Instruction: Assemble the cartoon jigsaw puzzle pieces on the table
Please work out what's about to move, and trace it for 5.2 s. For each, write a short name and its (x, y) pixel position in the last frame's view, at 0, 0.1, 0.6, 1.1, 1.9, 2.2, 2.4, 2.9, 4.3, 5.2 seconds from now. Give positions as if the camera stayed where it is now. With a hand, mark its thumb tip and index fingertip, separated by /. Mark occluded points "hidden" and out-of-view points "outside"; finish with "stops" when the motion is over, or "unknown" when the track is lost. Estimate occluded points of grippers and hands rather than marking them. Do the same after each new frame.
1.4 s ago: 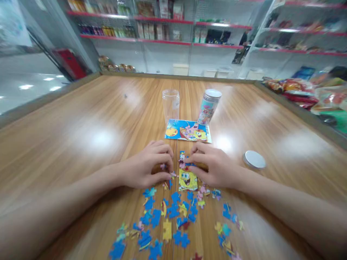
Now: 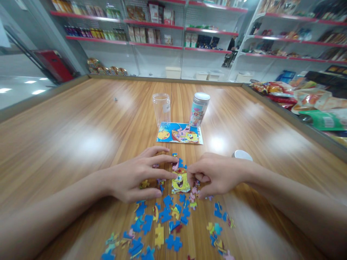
pink and yellow puzzle piece: (196, 184) (196, 184) (196, 184) (196, 184) (193, 177) (178, 173) (173, 171) (166, 169) stops
left hand: (157, 194)/(177, 179) (157, 195)/(177, 178) (158, 195)/(177, 179) (157, 196)/(176, 180) (154, 200)/(174, 186) (154, 202)/(175, 186) (155, 199)/(174, 185) (156, 179)/(169, 176) (154, 180)/(165, 177) (156, 179)/(165, 177)
right hand: (201, 197)/(194, 188) (202, 197)/(193, 187) (204, 191)/(200, 181) (200, 190)/(192, 178) (198, 180)/(196, 175) (184, 173)/(179, 169) (187, 166)/(181, 165) (187, 166)/(180, 168) stops

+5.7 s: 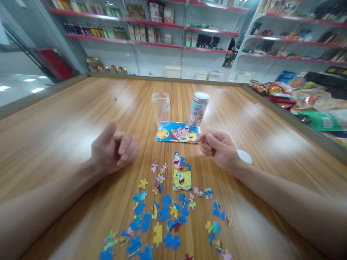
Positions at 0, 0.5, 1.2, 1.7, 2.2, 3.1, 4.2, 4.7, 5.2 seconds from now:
blue puzzle piece: (164, 212) (164, 212) (164, 212) (164, 212) (164, 212) (164, 212) (166, 214) (166, 216) (167, 220)
left hand: (113, 124)/(122, 156) (140, 161)/(122, 176) (91, 133)/(101, 165) (111, 148)/(102, 175) (133, 162)/(114, 177) (113, 128)/(108, 170) (134, 145)/(118, 177) stops
right hand: (210, 135)/(201, 143) (200, 146)/(213, 158) (217, 140)/(224, 156) (210, 150)/(223, 162) (195, 151)/(212, 167) (200, 143)/(212, 165) (165, 225)/(171, 216) (163, 230)/(169, 208) (162, 238)/(171, 215)

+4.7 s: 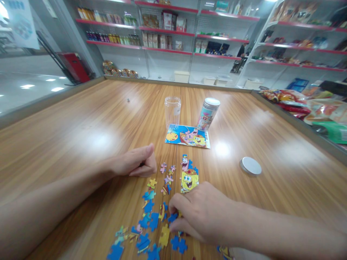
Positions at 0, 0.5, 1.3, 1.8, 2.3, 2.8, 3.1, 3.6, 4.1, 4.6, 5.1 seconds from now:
blue puzzle piece: (173, 217) (173, 221) (173, 202) (189, 168) (189, 168) (192, 165) stops
left hand: (149, 146)/(130, 174) (150, 147)/(131, 175) (151, 150)/(131, 176) (168, 189)/(180, 182) (170, 198)/(187, 181) (171, 196)/(186, 180) (170, 197)/(187, 180) stops
right hand: (169, 231)/(176, 210) (169, 239)/(178, 217) (183, 202)/(182, 207) (198, 155)/(190, 155) (192, 172)/(191, 166) (197, 165)/(197, 163) (197, 164)/(197, 163) (197, 163)/(197, 161) (195, 162)/(199, 162) stops

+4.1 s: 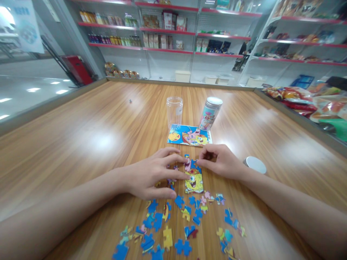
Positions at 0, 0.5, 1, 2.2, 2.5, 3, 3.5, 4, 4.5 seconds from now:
left hand: (174, 199)/(190, 179) (173, 200)/(190, 179) (174, 200)/(190, 179) (174, 200)/(190, 179) (174, 199)/(189, 179) (174, 200)/(189, 180) (175, 198)/(189, 180) (174, 197)/(189, 177) (172, 173)/(184, 166)

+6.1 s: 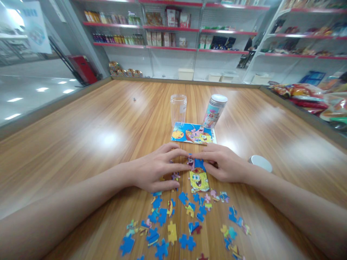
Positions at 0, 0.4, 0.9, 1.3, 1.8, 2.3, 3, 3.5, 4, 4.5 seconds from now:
left hand: (177, 187)/(194, 170) (177, 185)/(195, 169) (176, 186)/(194, 169) (178, 182)/(193, 169) (170, 158)/(172, 159) (171, 166)/(173, 163) (172, 172)/(182, 166) (172, 177)/(181, 171) (173, 175)/(180, 169) (173, 162)/(179, 164)

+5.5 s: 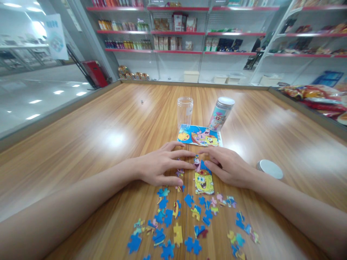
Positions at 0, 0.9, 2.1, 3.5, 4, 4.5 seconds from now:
pink and blue striped puzzle piece: (152, 224) (152, 224) hidden (149, 186) (158, 172) (158, 172)
left hand: (180, 187)/(196, 169) (151, 124)/(171, 151) (147, 226)/(143, 221) (142, 186)/(142, 185) (152, 171)/(153, 170) (134, 225)/(133, 208)
right hand: (207, 163)/(199, 156) (222, 141)/(218, 148) (214, 157)/(224, 172) (212, 159)/(223, 173) stops

